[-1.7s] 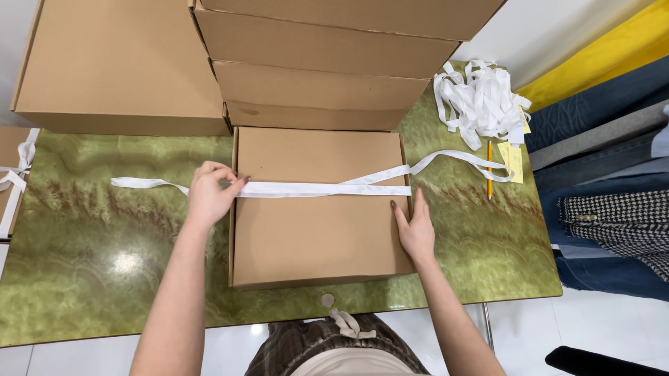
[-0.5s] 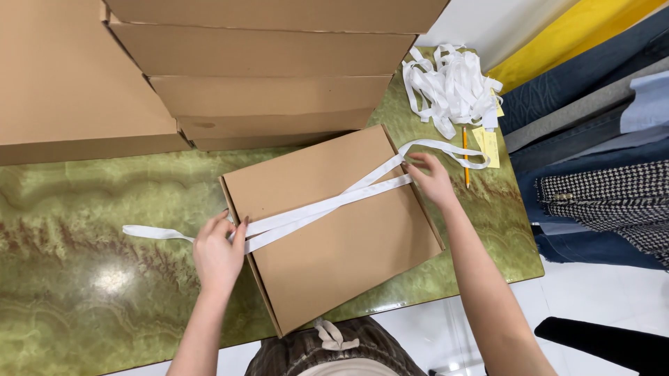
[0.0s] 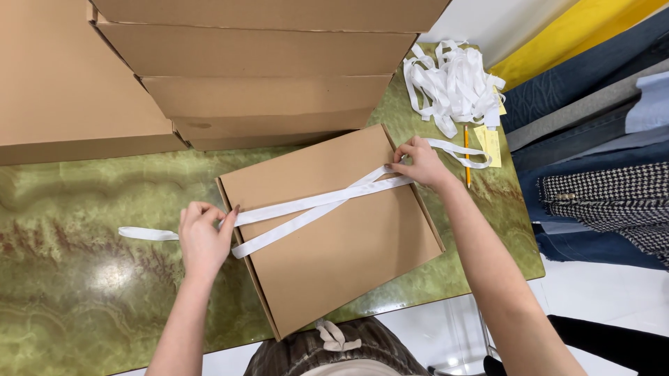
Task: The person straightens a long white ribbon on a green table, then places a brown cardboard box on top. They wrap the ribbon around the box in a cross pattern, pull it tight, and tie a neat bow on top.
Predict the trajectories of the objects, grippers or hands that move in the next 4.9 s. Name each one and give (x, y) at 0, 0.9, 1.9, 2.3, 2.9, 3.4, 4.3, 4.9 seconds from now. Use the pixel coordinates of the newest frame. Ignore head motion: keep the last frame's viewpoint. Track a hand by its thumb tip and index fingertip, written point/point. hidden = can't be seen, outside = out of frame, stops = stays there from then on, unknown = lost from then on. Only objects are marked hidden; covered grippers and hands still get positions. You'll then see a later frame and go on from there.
brown cardboard box: (329, 226) (329, 226) (324, 222) (342, 233) (378, 228) (372, 234) stops
long white ribbon: (334, 198) (361, 179) (361, 201) (370, 203) (379, 195) (373, 197) (375, 200) (371, 205)
left hand: (234, 212)/(223, 226) (226, 155)/(227, 154) (253, 154)/(251, 158) (256, 194)/(255, 202) (299, 271)/(303, 281) (326, 252)/(314, 243) (351, 232)/(349, 237) (345, 229)/(345, 239)
right hand: (391, 168)/(398, 163) (431, 178)/(439, 193) (358, 298)/(358, 306) (386, 271)/(388, 292) (428, 228)/(439, 221) (455, 213)/(453, 201) (389, 183)/(387, 185) (381, 201)/(383, 200)

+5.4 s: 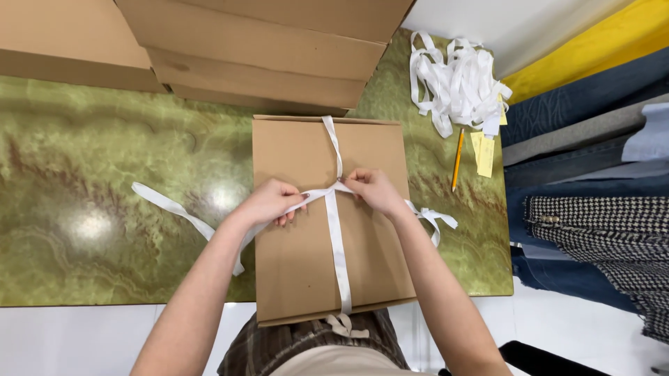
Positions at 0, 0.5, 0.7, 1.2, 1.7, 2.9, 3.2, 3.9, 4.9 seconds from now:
long white ribbon: (334, 188) (329, 204) (325, 205) (329, 206) (322, 206) (326, 203) stops
left hand: (303, 200)/(304, 210) (302, 204)/(304, 213) (297, 206)/(298, 215) (289, 204)/(287, 213) (265, 205)/(256, 213) (254, 206)/(246, 218) (251, 209)/(244, 221) (253, 216)/(248, 231) (249, 206)/(244, 218)
right hand: (345, 185)/(346, 190) (341, 217)/(342, 222) (357, 224)/(356, 226) (398, 224)/(396, 220) (431, 213)/(432, 211) (435, 234)/(438, 215) (433, 212)/(431, 195) (417, 205)/(415, 214) (420, 218)/(422, 216)

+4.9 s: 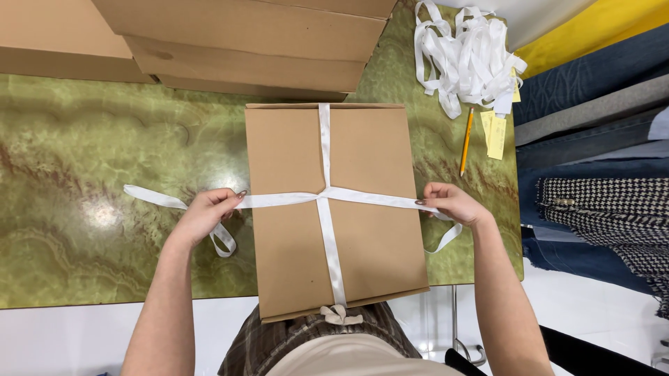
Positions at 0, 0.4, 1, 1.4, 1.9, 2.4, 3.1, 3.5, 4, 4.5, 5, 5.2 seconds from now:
brown cardboard box: (333, 205) (333, 205) (333, 205) (333, 205) (333, 205) (333, 205) (334, 206) (334, 207) (340, 201) (405, 148) (367, 254) (361, 270)
long white ribbon: (325, 193) (323, 195) (326, 193) (326, 192) (327, 193) (326, 193) (326, 193) (327, 193) (334, 189) (416, 158) (358, 230) (349, 255)
left hand: (241, 198)/(237, 210) (238, 195)/(235, 208) (242, 195)/(242, 203) (246, 193)/(247, 199) (248, 194)/(229, 197) (245, 198)/(247, 197) (257, 174)/(249, 186) (267, 159)/(257, 180) (271, 149)/(254, 160) (219, 180)/(242, 137) (224, 254)/(225, 198) (239, 284)/(236, 232)
right hand: (422, 204)/(424, 202) (425, 204)/(422, 199) (428, 192)/(424, 185) (415, 189)/(415, 183) (414, 188)/(421, 178) (414, 187)/(415, 180) (408, 166)/(409, 176) (394, 154)/(401, 177) (426, 147)/(420, 170) (526, 167)/(495, 133) (485, 207)/(479, 173) (468, 246)/(470, 212)

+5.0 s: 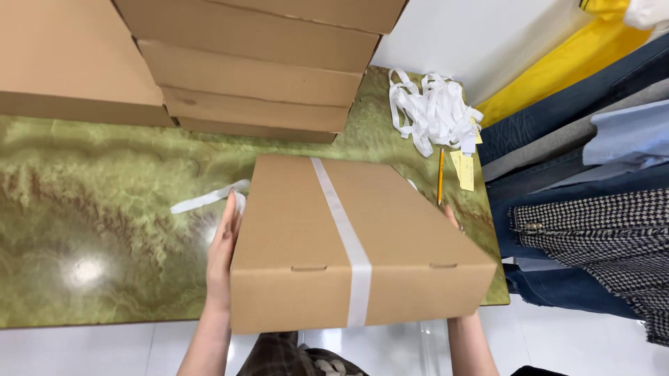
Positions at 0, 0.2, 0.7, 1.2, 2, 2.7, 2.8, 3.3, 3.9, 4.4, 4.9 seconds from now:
brown cardboard box: (350, 240) (345, 257) (335, 254) (333, 230) stops
long white ribbon: (343, 225) (336, 251) (327, 256) (324, 231) (319, 221) (325, 241) (324, 254) (328, 213) (321, 212) (320, 224) (321, 225)
left hand: (232, 228)/(233, 192) (242, 261)/(240, 224) (256, 268)/(259, 247) (244, 227)/(250, 212) (207, 140)/(221, 126) (347, 159)/(326, 136) (367, 178)/(344, 149) (339, 185)/(354, 167) (304, 217)/(304, 222) (303, 218)/(304, 198) (306, 229)/(306, 238)
right hand: (448, 208)/(442, 184) (440, 246)/(440, 220) (412, 263)/(417, 244) (411, 229)/(418, 215) (452, 140)/(452, 125) (301, 213)/(304, 208) (303, 211)/(305, 205) (359, 191)/(350, 195) (398, 187)/(372, 197) (352, 194)/(341, 223) (340, 208)/(339, 234)

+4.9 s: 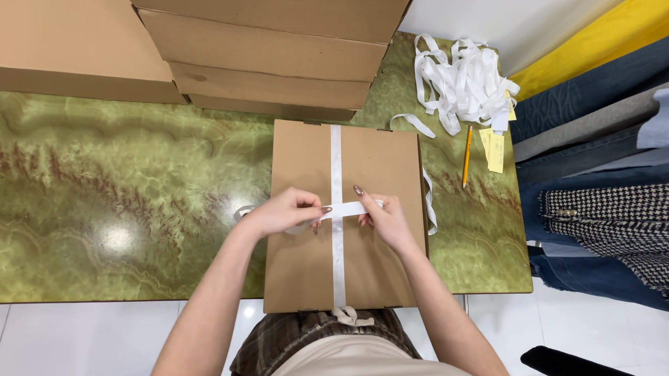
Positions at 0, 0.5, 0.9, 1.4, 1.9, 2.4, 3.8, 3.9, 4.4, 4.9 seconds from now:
long white ribbon: (338, 210) (338, 221) (336, 217) (336, 219) (336, 219) (336, 218) (339, 221) stops
left hand: (322, 215)/(322, 224) (323, 226)/(324, 235) (308, 224)/(308, 233) (313, 228)/(314, 239) (315, 227)/(317, 236) (311, 224)/(313, 233) (333, 225)/(333, 237) (332, 223)/(333, 235) (329, 221)/(331, 234) (347, 214)/(341, 238)
right hand: (358, 192)/(356, 219) (337, 207)/(341, 229) (339, 223)/(351, 218) (337, 230)/(345, 229) (341, 229)/(345, 230) (337, 231)/(343, 233) (331, 245)/(347, 242) (328, 243)/(345, 244) (339, 242)/(346, 251) (340, 245)/(341, 251)

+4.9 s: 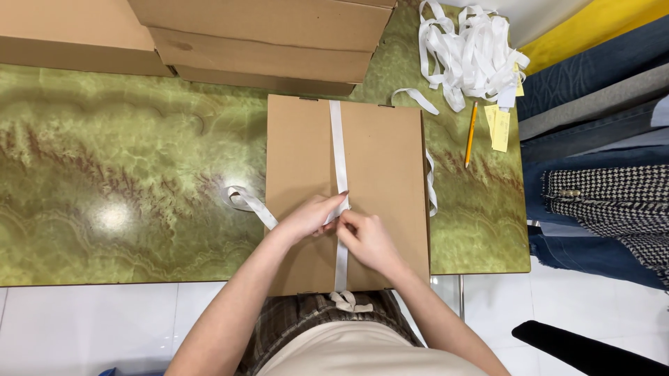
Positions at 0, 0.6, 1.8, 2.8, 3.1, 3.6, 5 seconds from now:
left hand: (347, 196)/(340, 221) (356, 195)/(349, 220) (315, 215)/(314, 213) (351, 218)/(352, 185) (351, 219)/(352, 185) (352, 219)/(353, 184) (353, 221)/(356, 191)
right hand: (339, 228)/(340, 234) (357, 205)/(352, 214) (446, 204)/(445, 209) (442, 212)/(442, 215) (441, 213)/(440, 216) (441, 217)/(440, 219) (485, 131)/(483, 141)

